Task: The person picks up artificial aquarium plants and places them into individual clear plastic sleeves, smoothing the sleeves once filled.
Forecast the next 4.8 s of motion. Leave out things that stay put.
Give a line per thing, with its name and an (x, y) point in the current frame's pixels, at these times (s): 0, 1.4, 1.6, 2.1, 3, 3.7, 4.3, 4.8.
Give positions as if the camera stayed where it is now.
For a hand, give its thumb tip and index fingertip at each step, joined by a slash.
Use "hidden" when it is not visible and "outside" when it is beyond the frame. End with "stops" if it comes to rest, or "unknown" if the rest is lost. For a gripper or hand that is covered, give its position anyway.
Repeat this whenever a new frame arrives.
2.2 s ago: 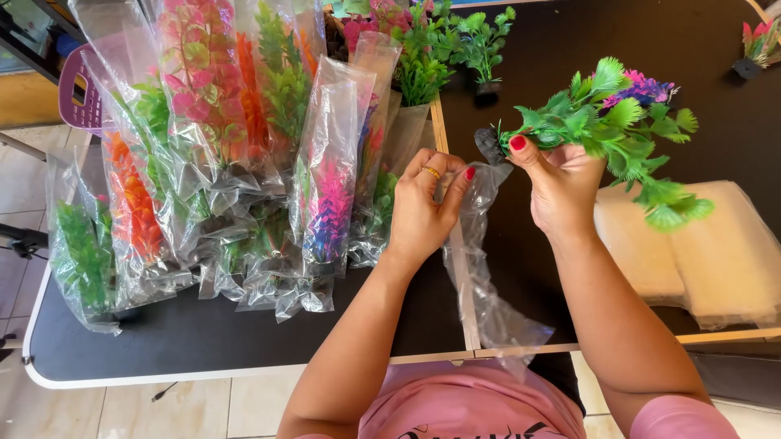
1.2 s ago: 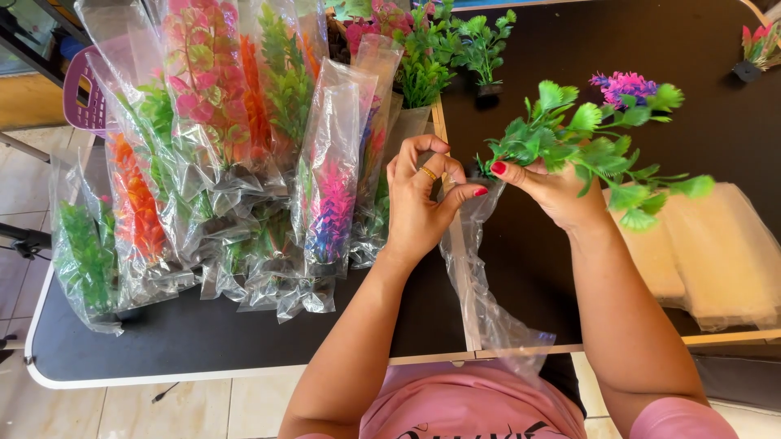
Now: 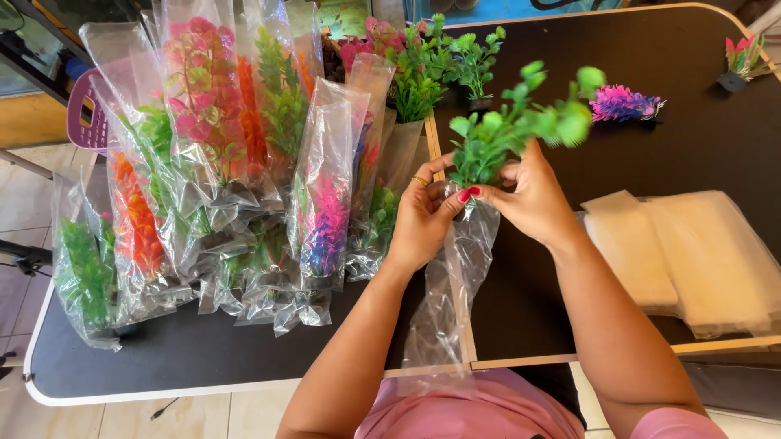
green leafy plastic plant: (506, 132) (458, 159) (457, 151) (463, 151) (469, 181) (464, 199) (477, 201) (480, 202)
clear plastic sleeve: (449, 290) (455, 293) (462, 289) (456, 276) (484, 282) (464, 284) (490, 277) (488, 279)
left hand: (467, 193)/(456, 159) (438, 179)/(434, 191) (438, 174)/(436, 190) (441, 175)/(430, 186) (444, 177)/(443, 183) (443, 175)/(435, 180) (464, 189)/(454, 188) (461, 182)/(448, 186)
right hand: (461, 197)/(491, 133) (483, 181)/(486, 193) (485, 169)/(487, 179) (475, 162)/(477, 170) (489, 157)/(492, 176) (475, 185)/(496, 187) (492, 161)/(504, 168) (492, 163)/(511, 173)

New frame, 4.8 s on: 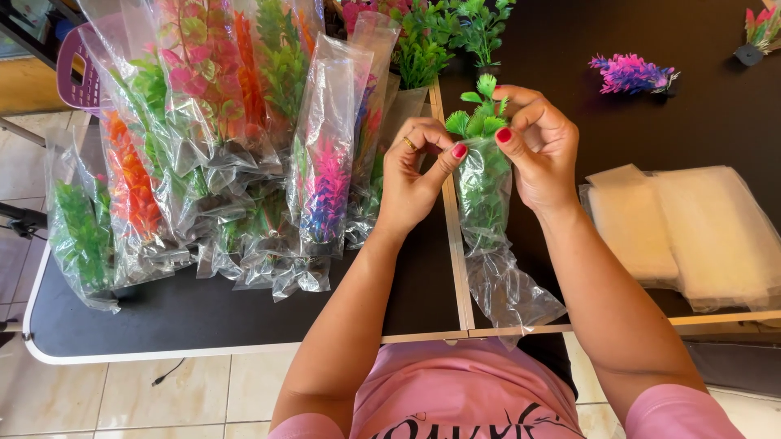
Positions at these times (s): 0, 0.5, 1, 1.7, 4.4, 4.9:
green leafy plastic plant: (483, 168) (478, 201) (468, 214) (471, 203) (604, 172) (538, 246)
clear plastic sleeve: (488, 246) (479, 253) (466, 256) (464, 249) (610, 168) (533, 252)
left hand: (465, 146)/(451, 150) (459, 148)/(454, 153) (447, 141)/(447, 143) (448, 141)/(443, 131) (505, 224)/(512, 213) (470, 286)/(474, 262)
right hand: (498, 127)/(516, 139) (497, 129)/(505, 138) (492, 143)/(494, 146) (484, 137)/(484, 137) unknown

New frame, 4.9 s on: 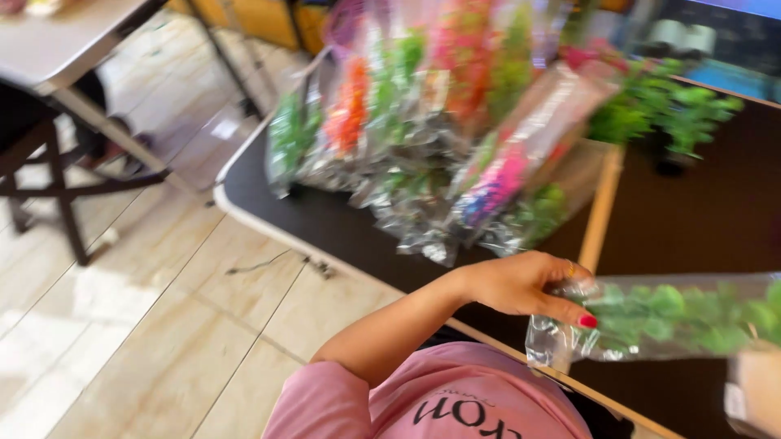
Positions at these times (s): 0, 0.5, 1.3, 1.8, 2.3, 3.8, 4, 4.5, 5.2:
green leafy plastic plant: (677, 317) (540, 155) (502, 91) (500, 96) (484, 115) stops
clear plastic sleeve: (671, 320) (559, 143) (514, 83) (515, 85) (510, 101) stops
clear plastic sleeve: hidden hidden hidden hidden hidden (770, 366) outside outside (762, 348)
left hand: (584, 323)/(592, 307) (471, 217)/(471, 204) (512, 153)/(498, 106) (509, 149)/(500, 105) (565, 273)/(586, 240) (575, 334)/(585, 299) (575, 333)/(584, 298) (573, 335)/(584, 299) (635, 407)/(635, 291)

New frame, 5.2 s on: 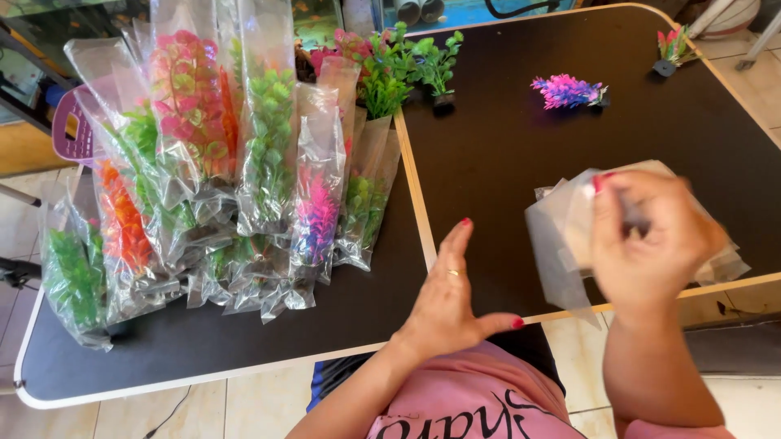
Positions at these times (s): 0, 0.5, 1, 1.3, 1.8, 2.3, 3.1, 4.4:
clear plastic sleeve: (555, 226) (501, 214) (486, 266) (475, 267) (467, 277) (468, 250) (492, 265) (474, 288)
left hand: (517, 322)/(467, 227) (458, 272)/(455, 249) (393, 271)/(395, 272) (374, 257)/(378, 254) (406, 252)/(413, 252) (472, 276)/(455, 256) (485, 301)/(474, 291) (481, 275)/(474, 255)
right hand: (607, 176)/(618, 182) (548, 206)/(565, 211) (577, 248)/(574, 242) (568, 254)/(570, 265) (504, 297)/(496, 234) (469, 263)/(474, 279) (502, 240)/(494, 252) (498, 245)/(497, 261)

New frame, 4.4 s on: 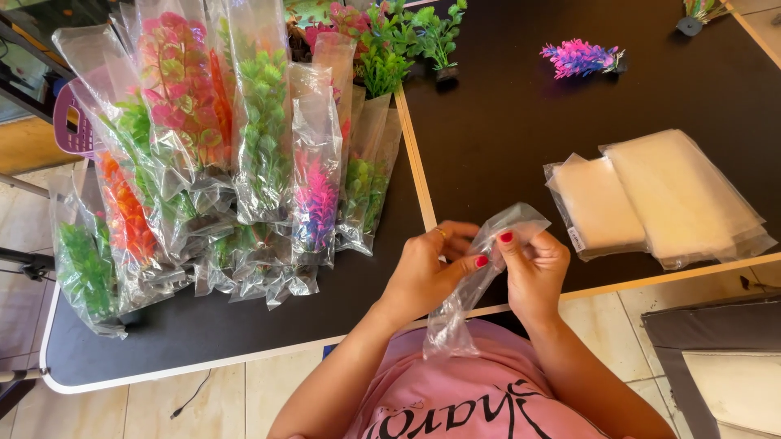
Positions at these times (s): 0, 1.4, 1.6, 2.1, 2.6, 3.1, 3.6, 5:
clear plastic sleeve: (476, 274) (441, 210) (437, 222) (438, 223) (438, 212) (444, 219) (441, 224) (441, 227)
pink and blue plastic plant: (583, 59) (583, 59) (575, 64) (539, 52) (534, 90) (550, 99) (524, 90) (489, 111)
left hand: (482, 260)/(476, 240) (454, 183)/(442, 182) (445, 177)/(441, 179) (444, 179)/(429, 171) (453, 175)/(439, 173) (445, 176)/(439, 175) (448, 179)/(440, 175) (459, 184)/(448, 176)
right hand: (500, 229)/(500, 246) (598, 75)/(617, 16) (603, 84)/(607, 60) (497, 74)/(499, 72) (489, 113)/(486, 97) (496, 132)/(506, 78) (496, 144)/(502, 80) (472, 162)/(470, 128)

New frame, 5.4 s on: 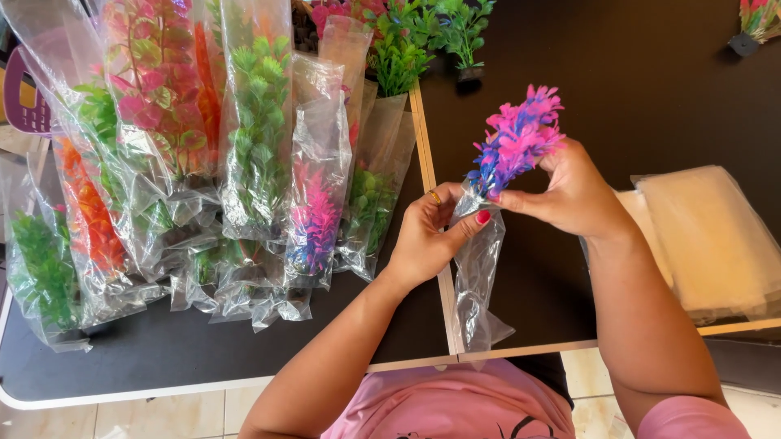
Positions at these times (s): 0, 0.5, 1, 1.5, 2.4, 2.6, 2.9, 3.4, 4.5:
clear plastic sleeve: (476, 268) (451, 275) (463, 284) (501, 274) (480, 305) (475, 293) (434, 279) (434, 276) (515, 313)
pink and blue plastic plant: (512, 146) (487, 145) (452, 159) (457, 164) (465, 170) (469, 171) (462, 157) (450, 153) (475, 181)
left hand: (495, 216)/(486, 197) (476, 203)/(462, 186) (471, 203)/(457, 216) (482, 219)/(468, 207) (468, 209)/(457, 203) (475, 222)/(468, 199) (459, 199)/(441, 198) (439, 185)/(416, 183) (474, 210)/(471, 214)
right hand: (492, 200)/(494, 161) (480, 208)/(476, 153) (479, 203)/(487, 181) (486, 180)/(501, 190) (505, 197)/(506, 203) (498, 207)/(500, 202) (482, 218)/(488, 197) (465, 209)/(473, 201) (488, 178)/(499, 189)

